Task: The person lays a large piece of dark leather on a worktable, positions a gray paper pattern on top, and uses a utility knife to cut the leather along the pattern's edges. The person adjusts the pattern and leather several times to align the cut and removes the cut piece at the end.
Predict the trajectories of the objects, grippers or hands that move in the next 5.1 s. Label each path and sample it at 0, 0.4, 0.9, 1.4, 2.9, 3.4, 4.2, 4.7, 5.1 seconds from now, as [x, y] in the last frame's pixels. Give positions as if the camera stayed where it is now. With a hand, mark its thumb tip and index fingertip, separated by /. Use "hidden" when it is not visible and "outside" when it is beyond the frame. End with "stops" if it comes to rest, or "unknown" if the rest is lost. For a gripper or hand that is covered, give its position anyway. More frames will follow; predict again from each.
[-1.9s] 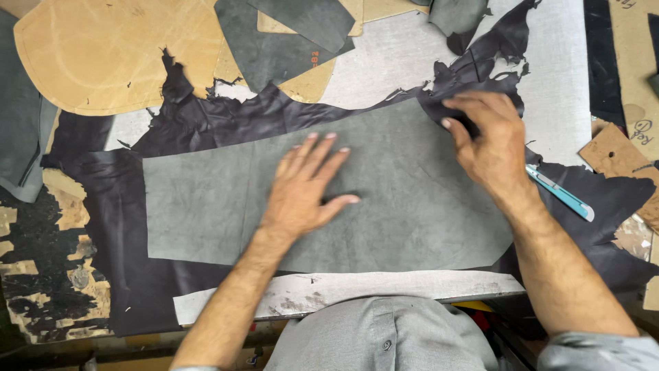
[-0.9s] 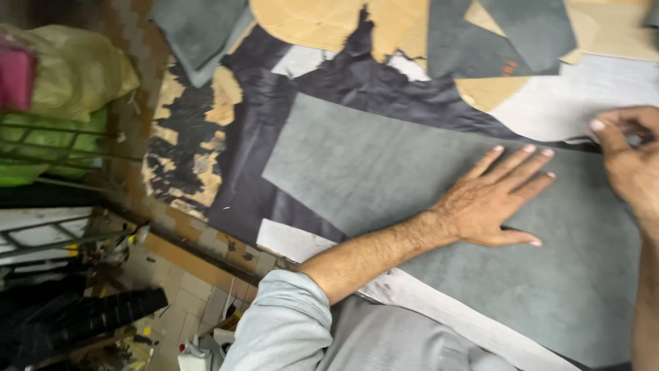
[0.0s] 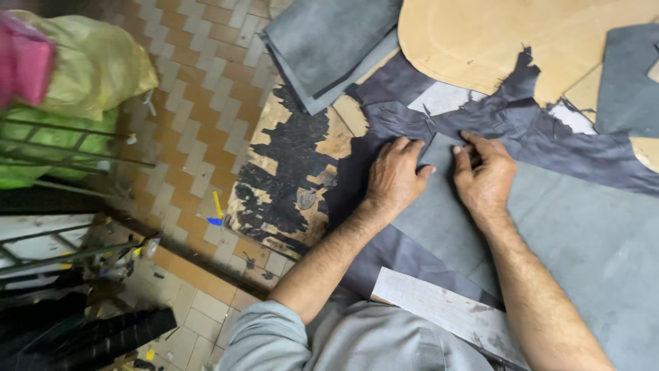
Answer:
gray sleeve-shaped pattern: [587, 247] [623, 255] [628, 243] [612, 225] [586, 256] [648, 290] [599, 269] stops
large dark leather hide: [520, 129] [529, 134] [529, 138] [523, 134] [512, 143] [532, 137] stops
left hand: [434, 168]/[422, 143] [434, 172]/[435, 164] [432, 139]/[428, 109] [430, 133]/[423, 124] [329, 193]/[331, 179] [412, 245]/[416, 214] [400, 241]/[400, 206] [395, 234]/[397, 203] [397, 232]/[394, 203]
right hand: [458, 148]/[463, 132] [457, 160]/[456, 134] [455, 161]/[456, 151] [449, 158]/[458, 143] [424, 168]/[444, 141] [534, 245]/[548, 235] outside outside outside

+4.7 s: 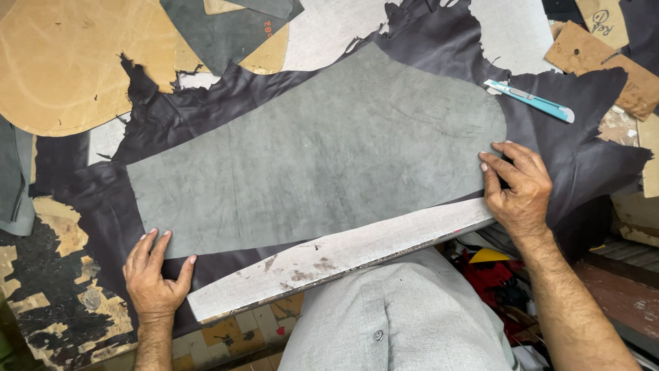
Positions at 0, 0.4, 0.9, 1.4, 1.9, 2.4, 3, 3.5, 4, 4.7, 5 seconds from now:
gray sleeve-shaped pattern: [324, 160] [324, 159] [327, 163] [329, 164] [332, 163] [334, 154] [300, 163] [305, 161] [305, 162] [310, 166] [310, 169]
left hand: [195, 257]/[168, 236] [192, 255]/[167, 238] [192, 255]/[166, 237] [193, 254]/[166, 235] [193, 255]/[166, 235] [192, 257]/[164, 236] [391, 132]/[354, 72] [398, 137]/[354, 80] stops
right hand: [484, 162]/[484, 155] [488, 162]/[485, 157] [487, 164]/[484, 158] [489, 168]/[485, 159] [490, 169]/[486, 160] [483, 161]/[485, 157] [383, 49]/[374, 22] [377, 43]/[372, 33] [369, 36]/[369, 26] [357, 58]/[358, 51] [356, 50]/[356, 47]

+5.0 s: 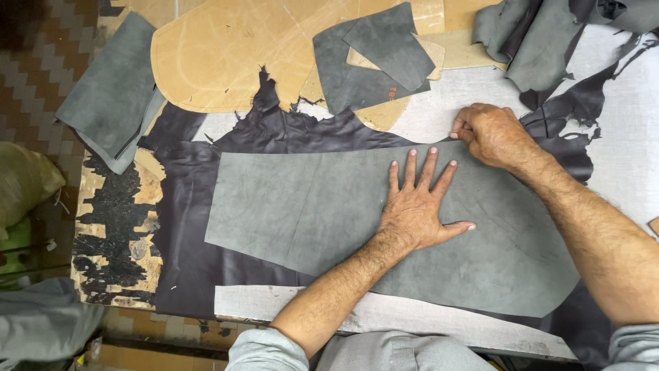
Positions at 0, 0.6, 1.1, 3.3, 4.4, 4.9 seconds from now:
gray sleeve-shaped pattern: [373, 222] [393, 219] [393, 219] [393, 219] [393, 219] [404, 219]
blue utility knife: [640, 296] [640, 296] [640, 296] [640, 296] outside [658, 297]
large rounded tan cardboard template: [242, 54] [242, 54] [231, 46] outside hidden hidden
left hand: [471, 228]/[451, 163] [314, 125]/[272, 106] [199, 72]/[170, 79] [385, 256]/[381, 234] [458, 265]/[459, 233] [262, 221]/[237, 204]
right hand: [459, 137]/[460, 134] [439, 222]/[446, 224] [443, 220]/[452, 231] outside [635, 252]/[637, 235] unknown

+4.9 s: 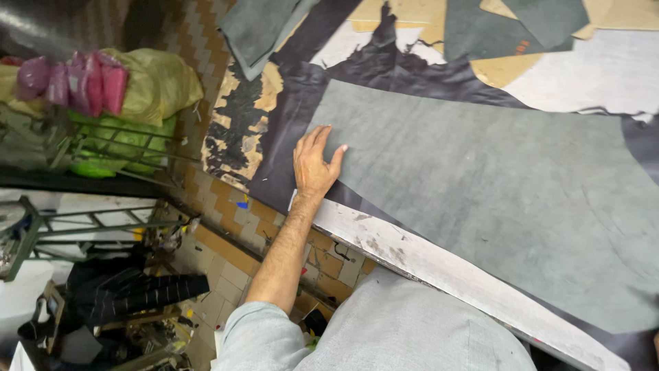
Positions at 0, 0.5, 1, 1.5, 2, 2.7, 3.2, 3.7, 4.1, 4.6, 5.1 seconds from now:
gray sleeve-shaped pattern: [484, 185] [494, 180] [468, 176] [503, 182] [517, 178] [527, 176] [521, 174] stops
large dark leather hide: [396, 72] [396, 72] [396, 72] [405, 71] [406, 72] [409, 74] [422, 72] [433, 72] [444, 81] [439, 74] [419, 68]
blue utility knife: outside outside [648, 303] outside outside outside outside outside outside outside outside
left hand: [347, 147]/[331, 126] [326, 135]/[315, 122] [338, 143]/[321, 126] [632, 236]/outside outside outside outside [630, 300]/outside [629, 305]/outside [624, 313]/outside [628, 314]/[658, 253]

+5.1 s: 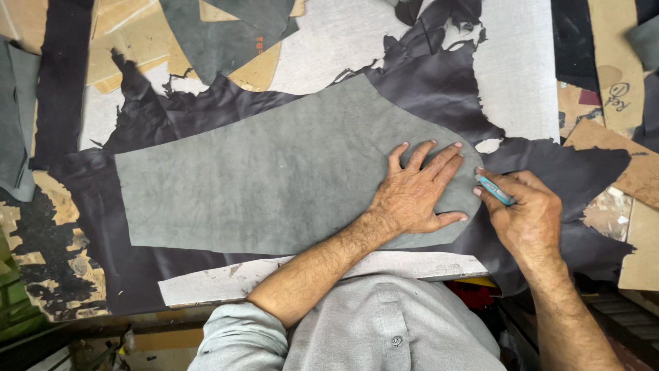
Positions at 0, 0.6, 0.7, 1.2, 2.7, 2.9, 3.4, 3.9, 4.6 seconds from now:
gray sleeve-shaped pattern: [309, 175] [296, 182] [295, 181] [279, 177] stops
blue utility knife: [494, 190] [500, 187] [499, 188] [406, 103] [407, 110] [417, 115] [437, 123] [444, 122] [447, 124]
left hand: [462, 219]/[455, 159] [396, 163]/[364, 95] [395, 166]/[364, 94] [396, 167]/[362, 87] [397, 166]/[362, 83] [398, 167]/[363, 84] [397, 166]/[362, 83] [398, 153]/[360, 81] [422, 84]/[419, 52]
right hand: [477, 192]/[480, 174] [478, 191]/[484, 179] [479, 194]/[485, 177] [403, 114]/[403, 88] [400, 117]/[396, 100] [409, 121]/[404, 104] [431, 129]/[420, 113] [445, 132]/[435, 115] [453, 143]/[448, 120]

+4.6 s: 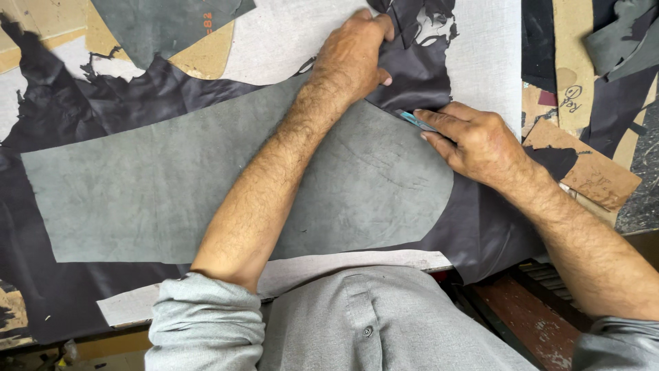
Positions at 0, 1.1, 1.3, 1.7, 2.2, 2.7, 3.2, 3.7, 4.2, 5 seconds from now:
large dark leather hide: [98, 103] [106, 106] [106, 105] [115, 102] [116, 103] [118, 110] [118, 110] [118, 110] [117, 110] [104, 108]
blue utility knife: [417, 122] [410, 121] [423, 128] [443, 145] [452, 158] [463, 178] [458, 187] [471, 178] [523, 147] [459, 201]
left hand: [392, 77]/[389, 42] [401, 58]/[393, 44] [402, 52]/[392, 38] [401, 51]/[391, 36] [396, 43]/[389, 23] [430, 197]/[440, 166] [426, 199]/[441, 158] [427, 211]/[443, 162] [428, 211]/[441, 171] [425, 217]/[441, 169]
right hand: [423, 141]/[418, 117] [425, 135]/[424, 128] [438, 142]/[440, 138] [457, 163]/[456, 153] [465, 179]/[463, 166] [458, 183]/[461, 163] [455, 190]/[459, 174] [474, 193]/[477, 181] [502, 154]/[527, 156] [452, 202]/[462, 180]

